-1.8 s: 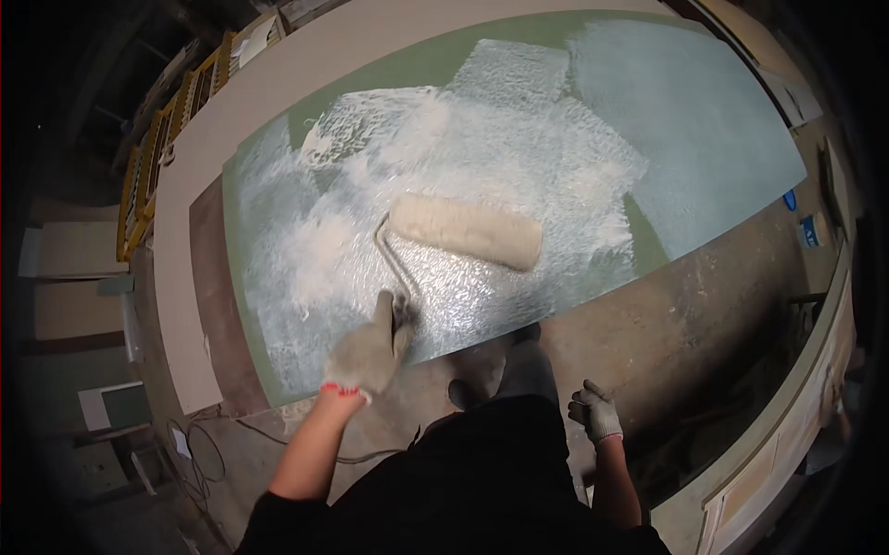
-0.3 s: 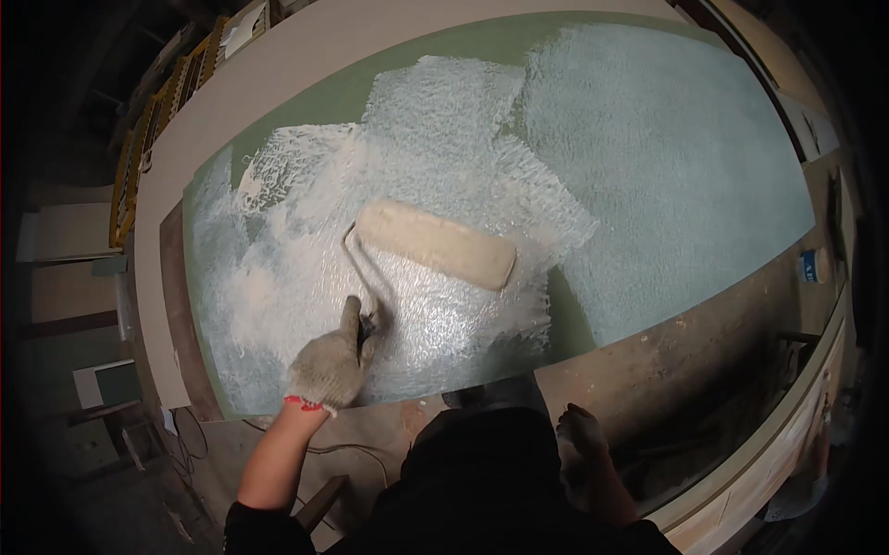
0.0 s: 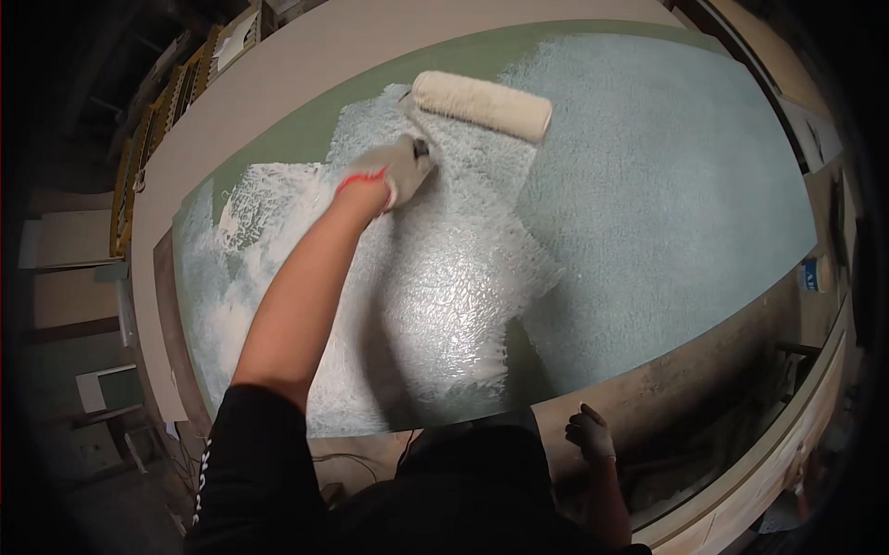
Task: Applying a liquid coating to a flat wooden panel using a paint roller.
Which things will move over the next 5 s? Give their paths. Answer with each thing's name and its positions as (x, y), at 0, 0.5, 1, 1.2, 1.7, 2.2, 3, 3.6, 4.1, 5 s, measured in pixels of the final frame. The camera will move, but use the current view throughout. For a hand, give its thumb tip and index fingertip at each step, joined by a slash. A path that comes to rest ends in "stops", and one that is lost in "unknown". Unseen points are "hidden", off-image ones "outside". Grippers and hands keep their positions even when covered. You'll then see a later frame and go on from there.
paint roller with cream sleeve: (481, 107) (466, 264) (465, 271) (474, 125) (487, 118) (537, 341) (358, 362) (199, 275) (252, 339) (240, 350)
left hand: (426, 157)/(406, 149) (416, 364)/(391, 333) (436, 378)/(406, 360) (452, 206)/(423, 207) (476, 211)/(444, 212) (545, 448)/(515, 431) (475, 386)/(480, 386) (235, 290)/(250, 277) (290, 419)/(305, 416) (270, 447)/(284, 439)
right hand: (577, 416)/(577, 411) (581, 441)/(586, 438) (606, 400)/(612, 399) (633, 390)/(638, 389) (661, 373)/(663, 375) (633, 430)/(623, 417) (491, 409)/(471, 360) (258, 320)/(279, 322) (304, 437)/(315, 431) (275, 459)/(287, 455)

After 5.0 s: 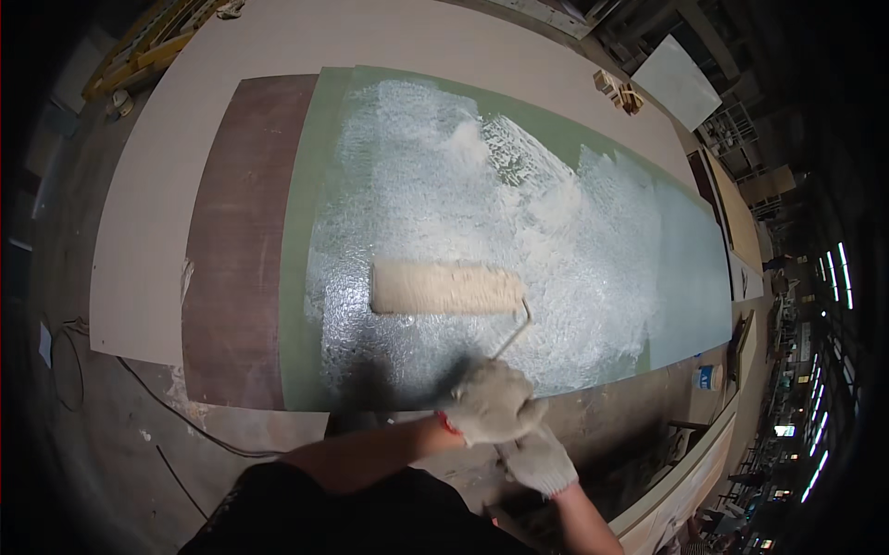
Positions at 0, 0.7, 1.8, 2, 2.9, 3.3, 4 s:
paint roller with cream sleeve: (447, 289) (453, 112) (458, 137) (508, 250) (491, 111) (559, 261) (523, 119)
left hand: (548, 405)/(509, 407) (519, 168)/(504, 179) (519, 191)/(509, 194) (588, 304)/(570, 314) (539, 151)/(531, 151) (630, 318)/(614, 331) (565, 163)/(561, 164)
right hand: (497, 435)/(494, 431) (493, 194)/(491, 212) (517, 220)/(510, 230) (569, 340)/(570, 348) (540, 174)/(535, 181) (617, 355)/(615, 356) (562, 180)/(557, 185)

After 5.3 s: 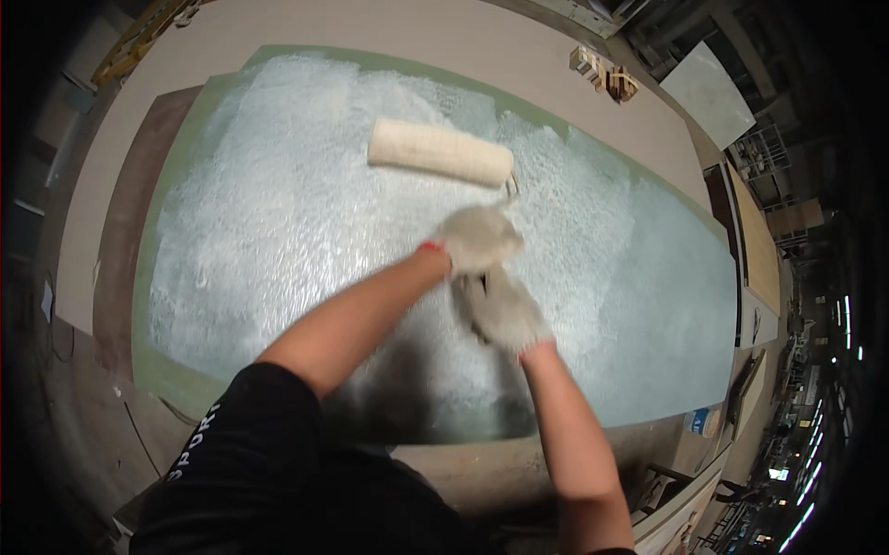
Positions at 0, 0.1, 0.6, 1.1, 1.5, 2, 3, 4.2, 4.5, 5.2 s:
paint roller with cream sleeve: (440, 153) (421, 224) (372, 105) (430, 262) (492, 360) (225, 320) (541, 345) (222, 347) (489, 372) (435, 361)
left hand: (507, 249)/(501, 250) (502, 344)/(492, 342) (458, 148)/(456, 157) (550, 317)/(532, 330) (623, 392)/(605, 381) (386, 491)/(387, 493) (506, 532)/(512, 528) (451, 540)/(459, 538) (490, 518)/(496, 517) (496, 527)/(498, 528)
right hand: (468, 275)/(479, 275) (463, 387)/(469, 381) (429, 182)/(444, 182) (523, 378)/(529, 372) (611, 403)/(607, 392) (347, 310)/(311, 271) (641, 349)/(624, 335) (349, 314)/(307, 285) (605, 356)/(587, 340) (560, 355)/(539, 329)

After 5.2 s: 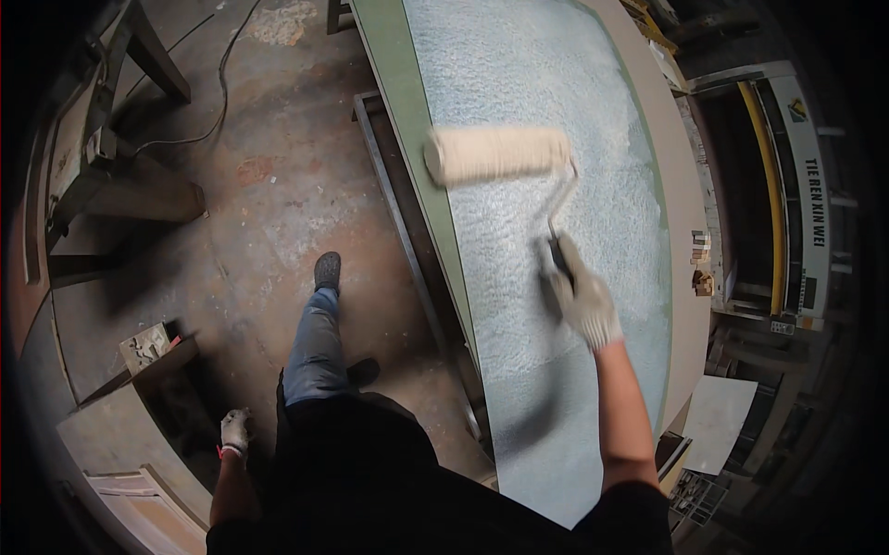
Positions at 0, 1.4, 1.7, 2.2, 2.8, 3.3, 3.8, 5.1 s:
paint roller with cream sleeve: (499, 154) (512, 180) (470, 49) outside outside outside outside outside
left hand: (245, 408)/(244, 412) (247, 403)/(249, 408) (217, 352)/(220, 356) (213, 122)/(214, 132) (178, 127)/(179, 130) outside outside outside
right hand: (556, 274)/(566, 238) (573, 295)/(581, 256) (543, 137)/(545, 104) (486, 7)/outside (461, 22)/(479, 12) outside outside outside

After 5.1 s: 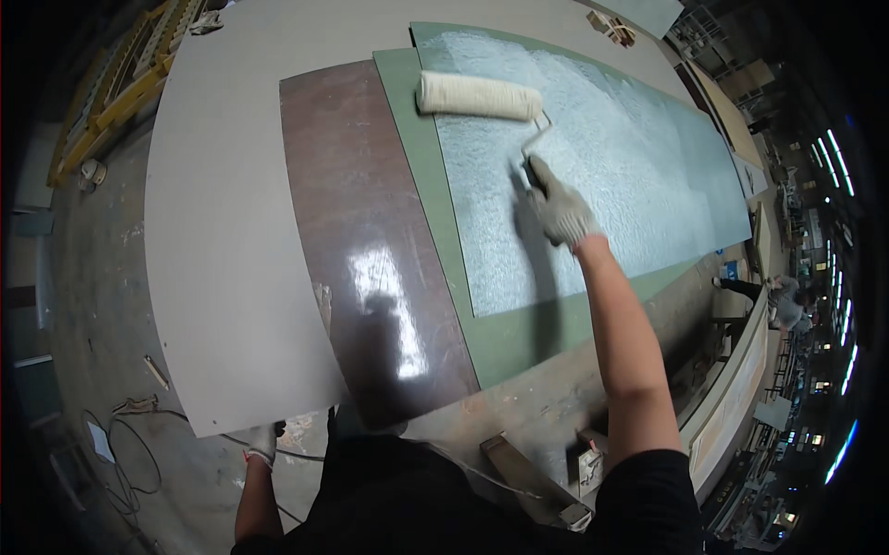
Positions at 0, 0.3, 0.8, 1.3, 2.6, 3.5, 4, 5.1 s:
paint roller with cream sleeve: (481, 97) (518, 262) (509, 181) (514, 288) (520, 269) (506, 251) (471, 72) (235, 316)
left hand: (272, 409)/(278, 414) (283, 442)/(286, 446) (269, 433)/(270, 437) (257, 401)/(262, 404) (291, 451)/(294, 453) (289, 449)/(292, 451) (271, 426)/(276, 434) (326, 489)/(333, 466)
right hand: (535, 188)/(535, 156) (565, 379)/(574, 344) (570, 284)/(576, 250) (554, 408)/(566, 375) (571, 385)/(581, 347) (560, 371)/(568, 336) (523, 149)/(528, 125) (369, 531)/(390, 474)

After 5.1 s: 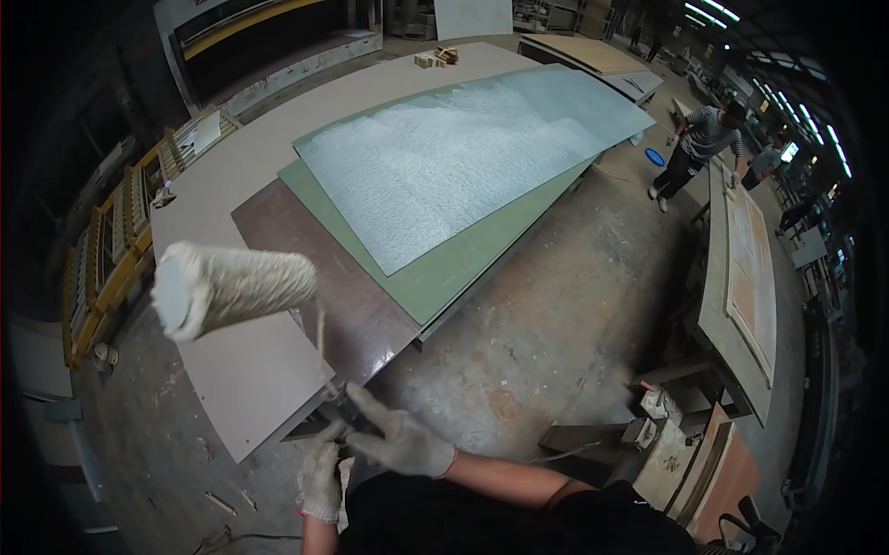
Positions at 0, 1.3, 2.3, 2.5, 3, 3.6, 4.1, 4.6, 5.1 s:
paint roller with cream sleeve: (236, 289) (95, 431) hidden hidden hidden (151, 344) (346, 176) (382, 186) (420, 134)
left hand: (333, 443)/(340, 434) (172, 446)/(174, 446) (208, 488)/(220, 491) (198, 465)/(205, 465) (193, 401)/(200, 404) (227, 382)/(232, 385) (341, 292)/(343, 295) (344, 220)/(333, 212) (391, 148)/(377, 146)
right hand: (352, 439)/(354, 381) (338, 403)/(350, 386) (287, 145)/(299, 137) (290, 151)/(301, 147) (283, 161)/(293, 159) (265, 271)/(269, 253) (332, 341)/(360, 298) (485, 349)/(507, 339) (503, 279)/(484, 276)

